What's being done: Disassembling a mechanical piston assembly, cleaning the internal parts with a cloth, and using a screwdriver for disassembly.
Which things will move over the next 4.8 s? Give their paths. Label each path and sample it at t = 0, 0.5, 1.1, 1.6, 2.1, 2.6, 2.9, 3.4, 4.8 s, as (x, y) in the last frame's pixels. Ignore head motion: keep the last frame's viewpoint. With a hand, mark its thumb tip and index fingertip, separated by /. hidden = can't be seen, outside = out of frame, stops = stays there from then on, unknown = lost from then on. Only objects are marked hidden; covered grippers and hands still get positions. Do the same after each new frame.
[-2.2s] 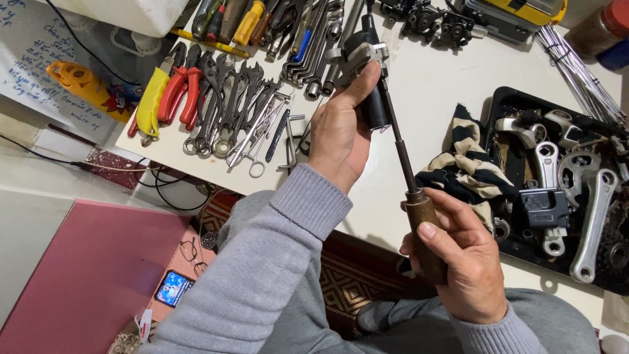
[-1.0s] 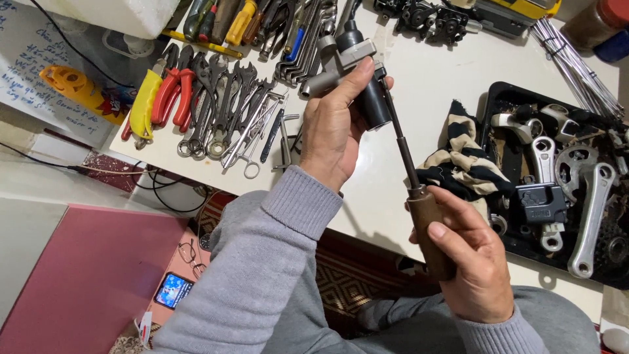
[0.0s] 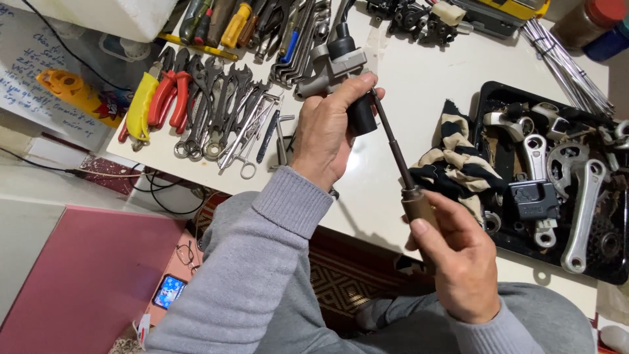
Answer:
left hand: (367, 83)/(369, 78) (371, 88)/(368, 80) (372, 93)/(369, 86) (371, 95)/(367, 88) (375, 102)/(371, 96) (383, 104)/(380, 96) stops
right hand: (417, 227)/(420, 195) (423, 227)/(409, 198) (409, 241)/(425, 197) (417, 236)/(427, 198) (439, 217)/(416, 193) (428, 224)/(417, 195) (422, 227)/(416, 201) stops

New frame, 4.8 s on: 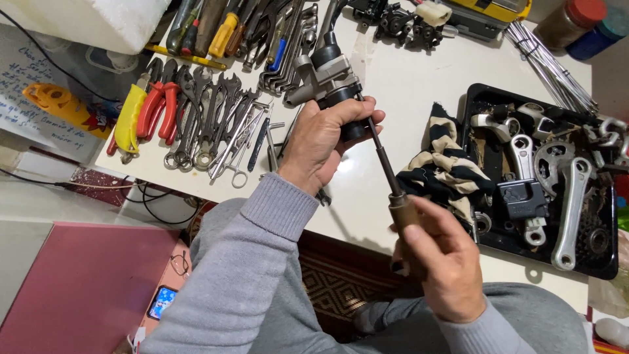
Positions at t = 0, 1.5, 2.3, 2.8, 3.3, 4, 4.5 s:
left hand: (366, 106)/(365, 99) (318, 66)/(351, 66) (320, 67)/(351, 70) (325, 70)/(357, 74) (330, 73)/(359, 76) (374, 120)/(369, 98) (366, 116)/(360, 103)
right hand: (410, 234)/(407, 201) (412, 234)/(406, 208) (417, 232)/(412, 200) (402, 240)/(408, 203) (397, 241)/(400, 208) (386, 235)/(404, 192) (414, 235)/(390, 213)

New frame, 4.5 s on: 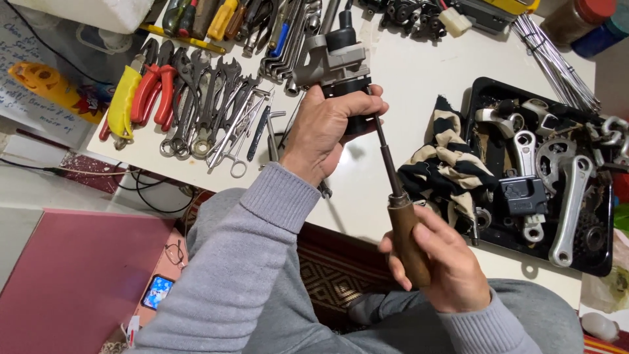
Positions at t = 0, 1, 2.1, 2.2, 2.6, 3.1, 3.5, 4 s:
left hand: (375, 105)/(369, 91) (340, 62)/(366, 62) (334, 58)/(362, 60) (335, 59)/(364, 60) (334, 59)/(363, 63) (335, 62)/(366, 64) (379, 105)/(381, 93) (377, 107)/(374, 98)
right hand: (420, 229)/(395, 206) (407, 231)/(409, 198) (405, 235)/(412, 195) (403, 236)/(412, 199) (414, 225)/(406, 198) (420, 221)/(408, 195) (405, 232)/(420, 194) (427, 220)/(397, 207)

